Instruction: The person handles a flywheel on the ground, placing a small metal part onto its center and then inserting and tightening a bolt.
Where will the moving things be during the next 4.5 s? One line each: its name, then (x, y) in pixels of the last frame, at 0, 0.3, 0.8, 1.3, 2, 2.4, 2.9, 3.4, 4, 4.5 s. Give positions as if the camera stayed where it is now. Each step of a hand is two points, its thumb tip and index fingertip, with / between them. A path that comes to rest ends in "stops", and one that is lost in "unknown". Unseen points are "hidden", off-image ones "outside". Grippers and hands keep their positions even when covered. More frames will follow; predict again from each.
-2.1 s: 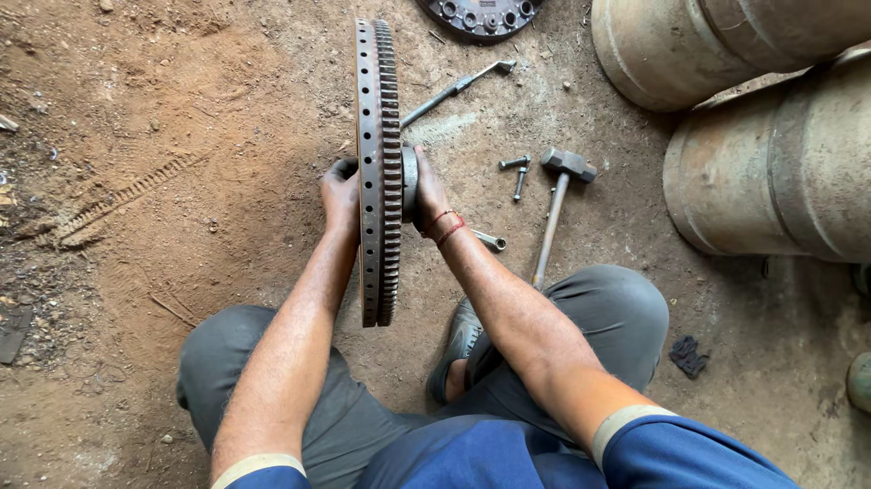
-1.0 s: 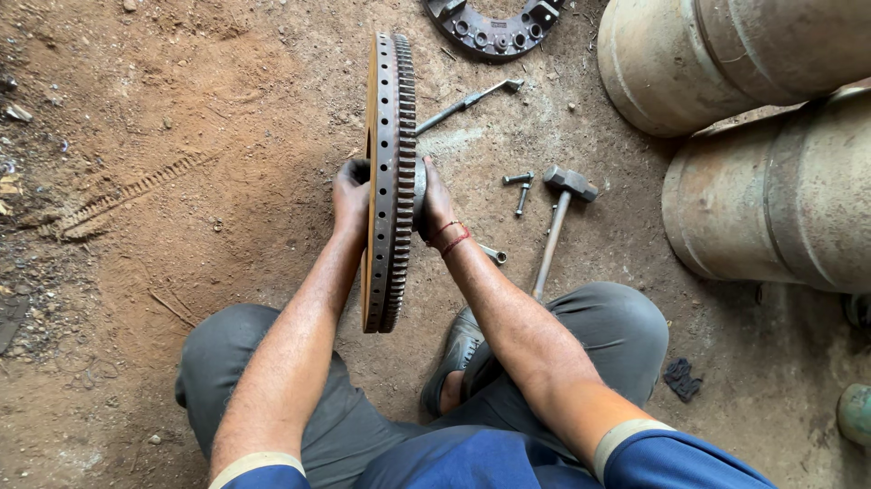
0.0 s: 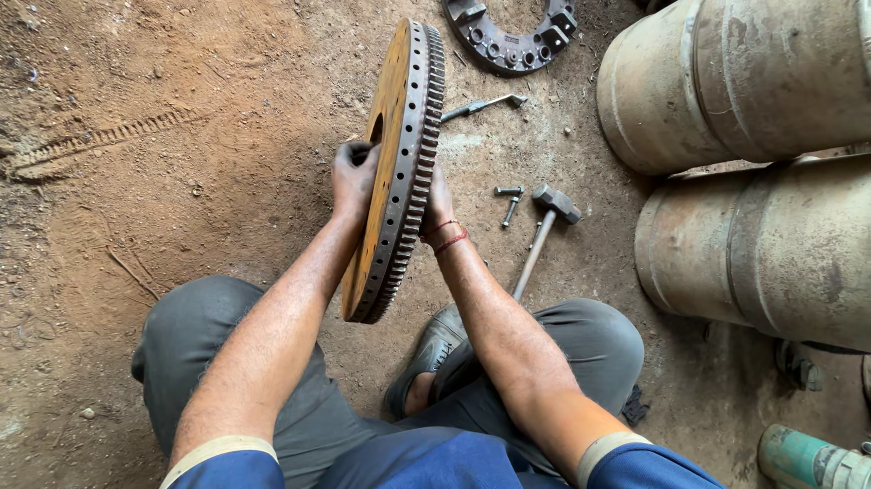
left hand: (378, 150)/(371, 149) (381, 157)/(380, 153) (382, 156)/(374, 153) (391, 162)/(383, 157) (389, 158)/(380, 152) (390, 161)/(380, 155) (391, 166)/(383, 157) (396, 154)/(388, 148) (396, 167)/(387, 162) (396, 167)/(389, 155)

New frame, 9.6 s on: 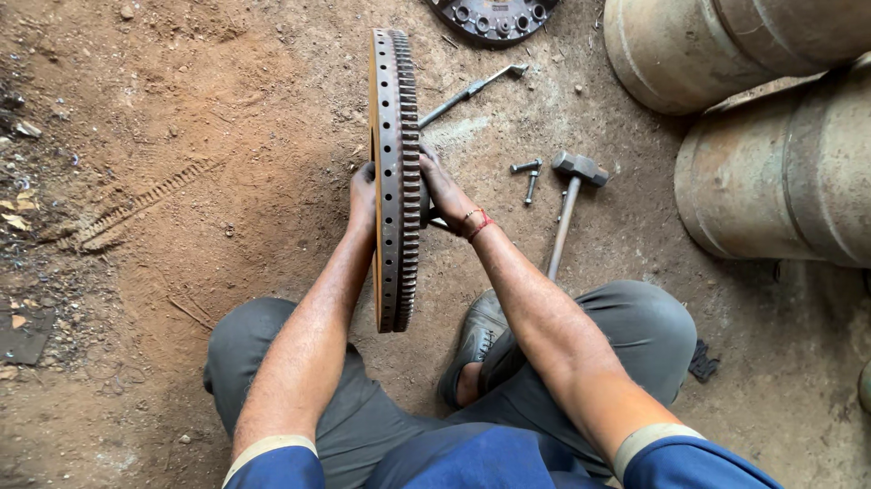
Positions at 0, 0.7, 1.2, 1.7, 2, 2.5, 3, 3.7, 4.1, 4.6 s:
right hand: (422, 155)/(415, 142) (421, 150)/(403, 146) (415, 154)/(412, 134) (423, 146)/(397, 170) (427, 168)/(403, 187) (426, 161)/(407, 160) (424, 165)/(409, 152) (429, 163)/(410, 152) (431, 158)/(408, 151) (429, 159)/(411, 144)

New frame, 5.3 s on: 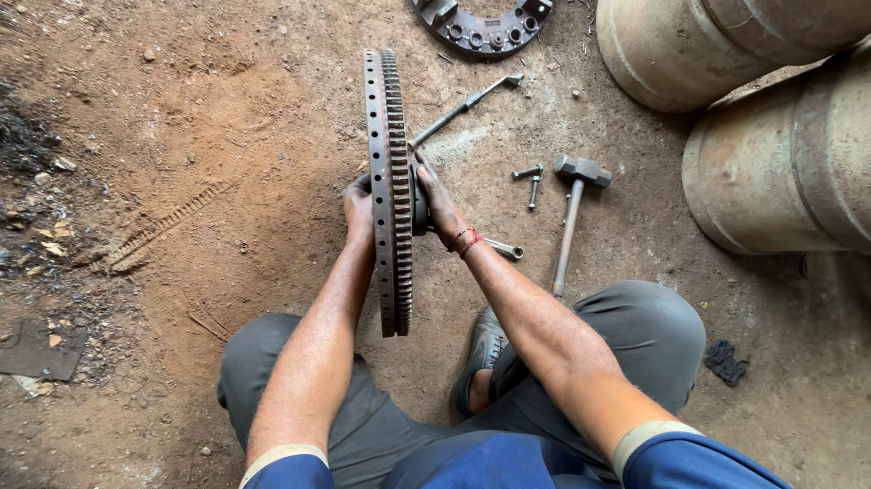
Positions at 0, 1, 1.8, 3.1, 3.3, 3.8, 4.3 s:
toothed metal flywheel: (391, 196) (375, 190) (389, 196) (364, 194) (356, 193) (366, 201) (359, 190)
left hand: (392, 184)/(385, 181) (362, 181)/(375, 190) (388, 181)/(382, 181) (349, 182)/(370, 192) (344, 184)/(367, 195) (356, 183)/(369, 198) (353, 180)/(372, 196)
right hand: (421, 168)/(418, 151) (428, 163)/(407, 171) (422, 163)/(409, 155) (424, 163)/(401, 172) stops

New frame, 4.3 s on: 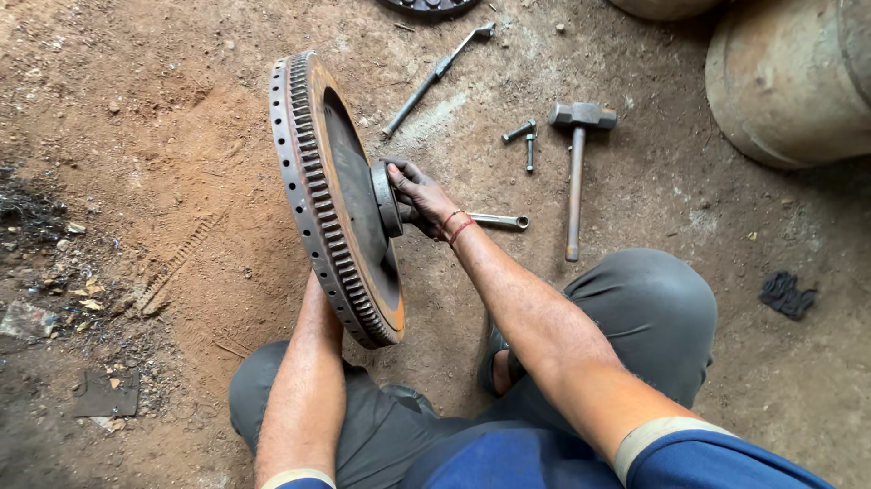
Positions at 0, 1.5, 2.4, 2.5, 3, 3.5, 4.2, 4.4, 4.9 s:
toothed metal flywheel: (340, 201) (330, 181) (368, 180) (358, 179) (376, 145) (389, 158) stops
steel hex bolt: (519, 132) (495, 140) (395, 107) (396, 122) (424, 247) (438, 219) (459, 175) (447, 188) (449, 154)
small steel nut: hidden hidden (401, 145) (410, 223) (410, 223) hidden hidden hidden hidden
left hand: (329, 194)/(357, 201) (308, 185)/(336, 182) (328, 169)/(308, 138) (323, 170)/(300, 139) (326, 159)/(310, 145) (332, 173)/(309, 156) (332, 161)/(306, 155) stops
right hand: (393, 169)/(383, 165) (505, 149)/(503, 132) (405, 106)/(400, 112) (408, 115)/(402, 120) (422, 244)/(419, 240) (398, 263)/(399, 260) (448, 199)/(432, 194) (438, 196)/(431, 201) (430, 178)/(423, 178)

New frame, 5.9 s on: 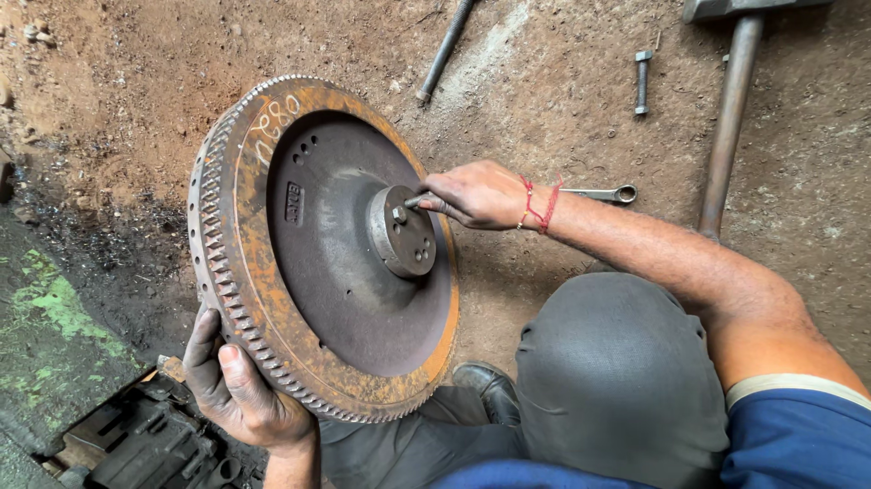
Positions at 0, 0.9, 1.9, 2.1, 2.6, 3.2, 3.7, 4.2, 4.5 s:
toothed metal flywheel: (329, 247) (310, 254) (217, 354) (198, 395) (240, 411) (319, 312) (436, 172) (409, 176) (409, 175)
steel hex bolt: (415, 201) (384, 205) hidden hidden hidden hidden hidden hidden hidden
left hand: (221, 352)/(213, 318) (220, 356)/(206, 319) (197, 371)/(179, 342) (186, 385)/(153, 366) (201, 394)/(173, 368) (211, 283)/(217, 259) (395, 124)/(390, 107) (380, 174)/(378, 158) (374, 185)/(370, 165)
right hand: (426, 210)/(424, 196) (385, 133)/(376, 148) (423, 175)/(416, 145) (358, 184)/(346, 159) (191, 416)/(157, 421) (219, 242)/(194, 222) (432, 157)/(422, 140) (420, 152)/(422, 134) (438, 137)/(445, 125)

